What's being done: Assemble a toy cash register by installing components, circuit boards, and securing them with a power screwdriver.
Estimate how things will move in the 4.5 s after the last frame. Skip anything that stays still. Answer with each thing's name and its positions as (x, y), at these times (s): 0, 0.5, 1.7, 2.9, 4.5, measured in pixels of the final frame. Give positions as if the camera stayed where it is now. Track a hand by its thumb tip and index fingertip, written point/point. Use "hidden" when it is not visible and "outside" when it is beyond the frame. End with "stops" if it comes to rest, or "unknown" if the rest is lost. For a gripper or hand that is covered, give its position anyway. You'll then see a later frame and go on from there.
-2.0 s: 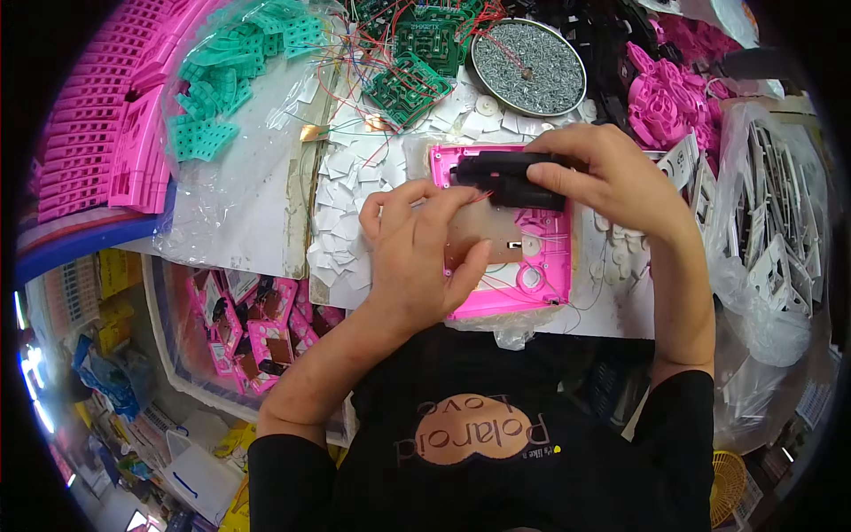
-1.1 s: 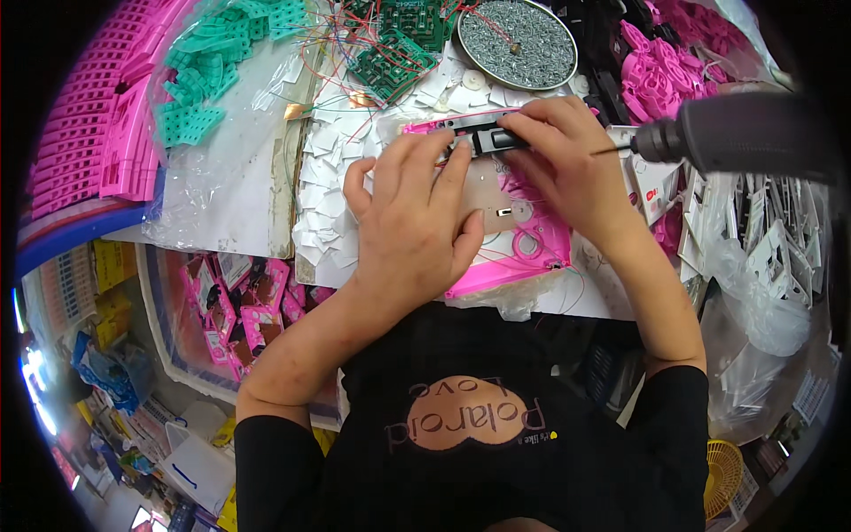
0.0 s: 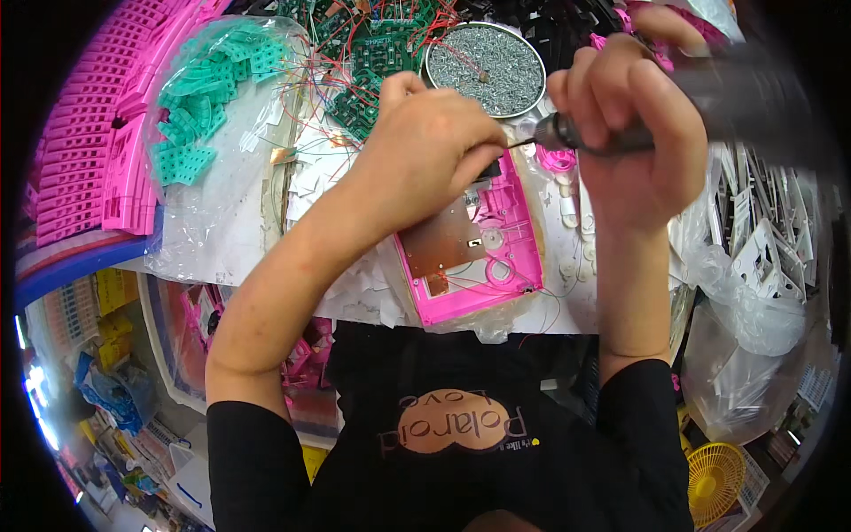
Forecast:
black plastic roller module: (488, 170) (488, 170) (382, 214) hidden hidden
pink panel with brown circuit board: (468, 239) (468, 239) (446, 257) hidden hidden
dark power screwdriver: (698, 113) (703, 134) (722, 79) stops
plastic-wrapped yellow assembly jig: (479, 322) (479, 322) hidden (462, 223) (466, 220)
left hand: (493, 151)/(489, 142) (487, 165)/(484, 155) (377, 270)/(327, 225) (453, 322)/(477, 293) (456, 303)/(474, 264)
right hand: (663, 83)/(635, 16) (663, 130)/(643, 81) unknown

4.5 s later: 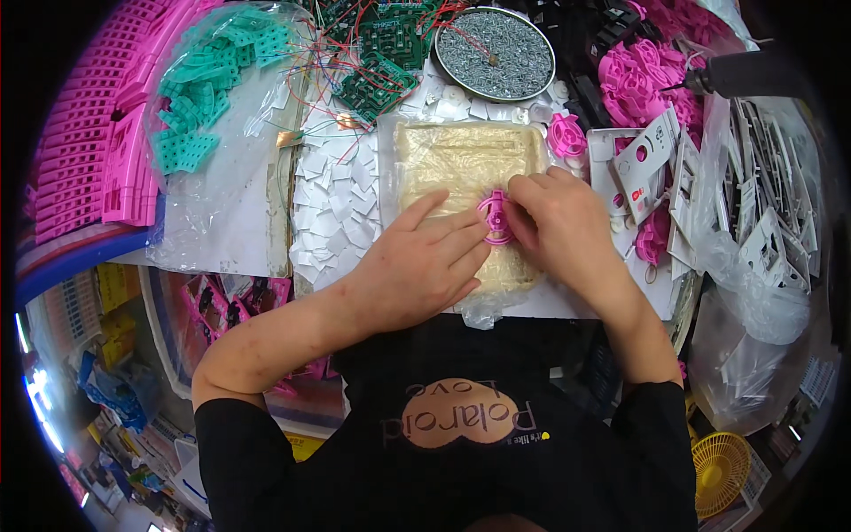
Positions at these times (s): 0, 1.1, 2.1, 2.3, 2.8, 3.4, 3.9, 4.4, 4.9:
pink panel frame with keypad grid: hidden (144, 157) (378, 185) (364, 136) (458, 88) (635, 258) (436, 167) (413, 154) (408, 152)
grey printed faceplate: hidden hidden hidden hidden (740, 147) (675, 310) (373, 177) (392, 192) (375, 214)
grey printed faceplate: (648, 165) (648, 165) (648, 165) (658, 136) (726, 131) (643, 118) stops
left hand: (466, 289)/(484, 249) (139, 165)/(124, 166) (333, 209)/(311, 143) (326, 193)/(273, 126) (464, 218)/(392, 151) (556, 407)/(539, 329) (335, 217)/(247, 146) (326, 216)/(280, 138) (322, 235)/(277, 173)
right hand: (511, 206)/(520, 204) (528, 226)/(527, 200) (594, 219)/(615, 159) (642, 179)/(652, 132) (775, 171)/(784, 149) (756, 287)/(751, 220) (449, 207)/(437, 93) (495, 157)/(464, 115) (444, 225)/(443, 145)

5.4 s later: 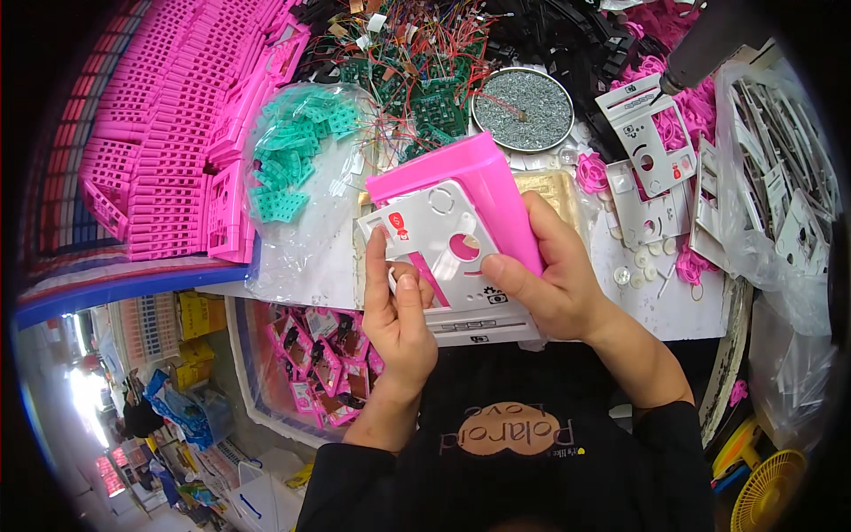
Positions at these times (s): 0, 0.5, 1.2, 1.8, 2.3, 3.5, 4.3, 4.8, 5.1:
pink panel frame with keypad grid: (455, 219) (452, 234) (427, 227) (458, 222) (480, 214) (517, 246) stops
grey printed faceplate: (445, 263) (447, 260) (417, 249) (459, 238) (481, 225) (511, 203) stops
small white plastic disc: (621, 275) (621, 275) (621, 275) (621, 275) (621, 275) (621, 275) (621, 275) (616, 274) (552, 301)
left hand: (404, 275)/(372, 226) (389, 269)/(350, 215) (360, 270)/(311, 225) (344, 186)/(393, 190) (395, 246)/(423, 252) (475, 270)/(465, 214) (516, 302)/(532, 263) (524, 298)/(530, 269) (549, 304)/(543, 332)
right hand: (485, 265)/(480, 215) (495, 238)/(469, 199) (504, 335)/(475, 255) (525, 308)/(515, 251) (535, 300)/(525, 250) (558, 251)/(556, 215) (617, 208)/(614, 200) (615, 278)/(620, 269) (570, 316)/(561, 295)

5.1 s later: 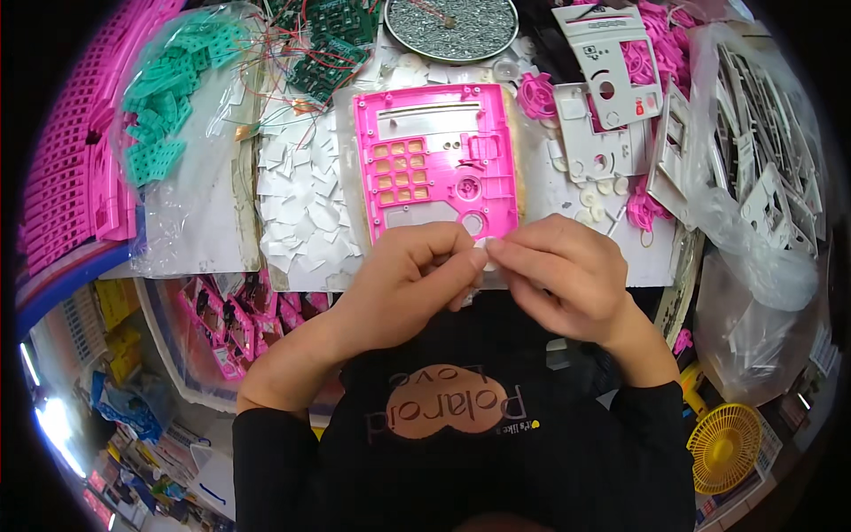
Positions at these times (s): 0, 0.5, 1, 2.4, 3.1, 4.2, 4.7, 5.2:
dark power screwdriver: hidden hidden hidden outside (638, 75) (641, 202) (654, 153) (704, 24)
small white plastic disc: (484, 249) (463, 190) hidden (467, 188) stops
left hand: (480, 253)/(472, 286) (429, 235)/(426, 213) (405, 228)/(401, 212) (458, 30)/(445, 31) (488, 108)/(471, 101) (475, 226)/(462, 186) (458, 218)/(456, 164) (194, 207)/(189, 202)
right hand: (507, 267)/(497, 243) (482, 186)/(490, 181) (480, 174)/(492, 172) unknown

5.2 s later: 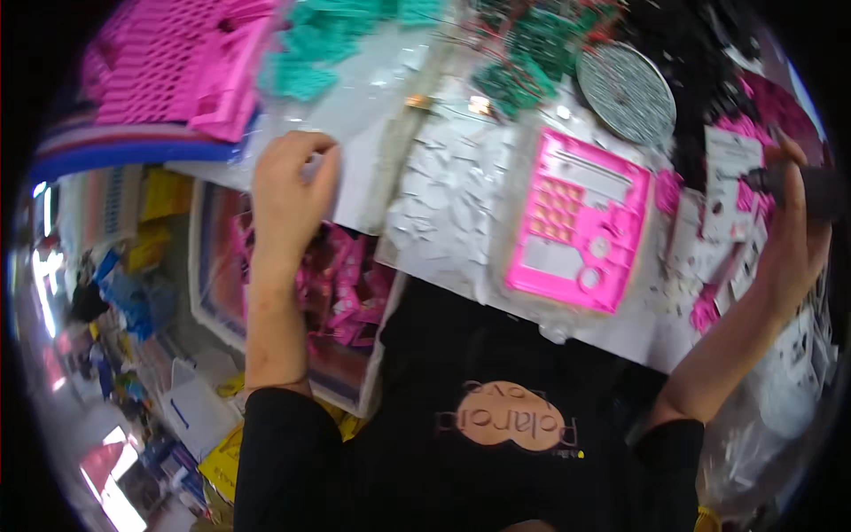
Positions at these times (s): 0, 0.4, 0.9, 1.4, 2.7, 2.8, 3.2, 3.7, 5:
dark power screwdriver: (804, 189) (812, 162) stops
teal rubber keypad: (299, 80) (300, 82) (557, 282) (558, 211) stops
brown and green wired circuit board: (515, 84) (515, 84) (515, 84) (515, 84) (420, 18) (421, 21) outside (461, 67) (523, 153)
left hand: (325, 146)/(321, 140) (304, 85)/(295, 68) (528, 270)/(549, 266) (467, 156)/(470, 134) (388, 40)/(394, 32) (386, 44)/(393, 36) (328, 70)/(329, 53) (377, 4)/outside (487, 192)/(503, 150)

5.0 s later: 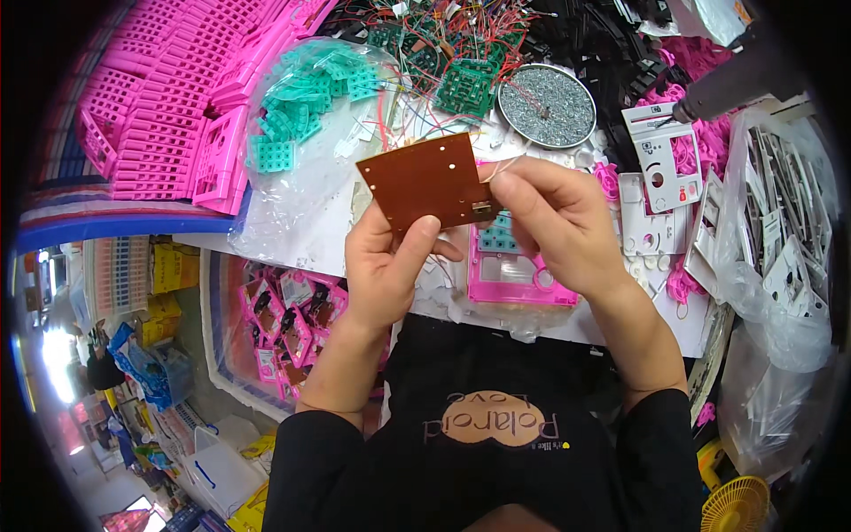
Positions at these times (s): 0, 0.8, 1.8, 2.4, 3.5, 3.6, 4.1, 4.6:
brown and green wired circuit board: (428, 184) (542, 336) (515, 224) stops
left hand: (424, 220)/(432, 186) (484, 332)/(502, 322) (495, 324)/(500, 265) (491, 343)/(492, 268) (481, 291)/(498, 248) (479, 282)/(499, 244) (538, 121)/(534, 115) (583, 109)/(575, 108)
right hand: (496, 192)/(479, 195) (678, 417)/(709, 319) (512, 224)/(508, 185) (511, 228)/(507, 183) (525, 278)/(516, 229) (524, 275)/(515, 228) (532, 286)/(519, 233) (543, 271)/(526, 225)

